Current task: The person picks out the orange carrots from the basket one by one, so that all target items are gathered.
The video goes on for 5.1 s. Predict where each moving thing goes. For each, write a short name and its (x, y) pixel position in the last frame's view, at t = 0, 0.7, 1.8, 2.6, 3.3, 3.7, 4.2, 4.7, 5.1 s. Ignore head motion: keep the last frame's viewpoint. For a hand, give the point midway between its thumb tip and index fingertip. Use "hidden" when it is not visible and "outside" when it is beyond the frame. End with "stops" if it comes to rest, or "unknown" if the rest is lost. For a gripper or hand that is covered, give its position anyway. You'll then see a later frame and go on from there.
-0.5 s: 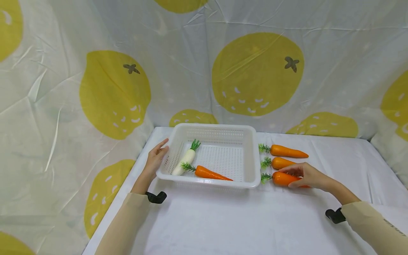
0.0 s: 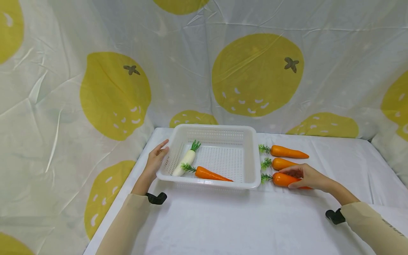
right hand: (280, 180) (283, 173) (245, 128) (208, 135) (197, 152) (193, 162) (197, 165) (198, 174) (199, 174)

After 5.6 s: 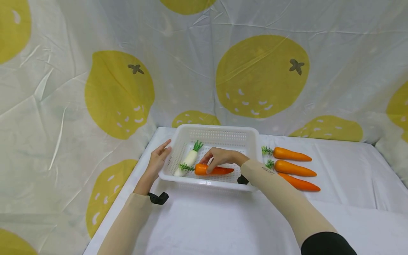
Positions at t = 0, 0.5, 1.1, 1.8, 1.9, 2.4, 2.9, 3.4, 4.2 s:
orange carrot with green leaves: (210, 170) (208, 161) (225, 156) (264, 165) (270, 166) (290, 175) (297, 186) (300, 195) (296, 199)
right hand: (199, 170) (196, 160) (213, 155) (254, 164) (260, 165) (280, 173) (288, 185) (288, 193) (285, 198)

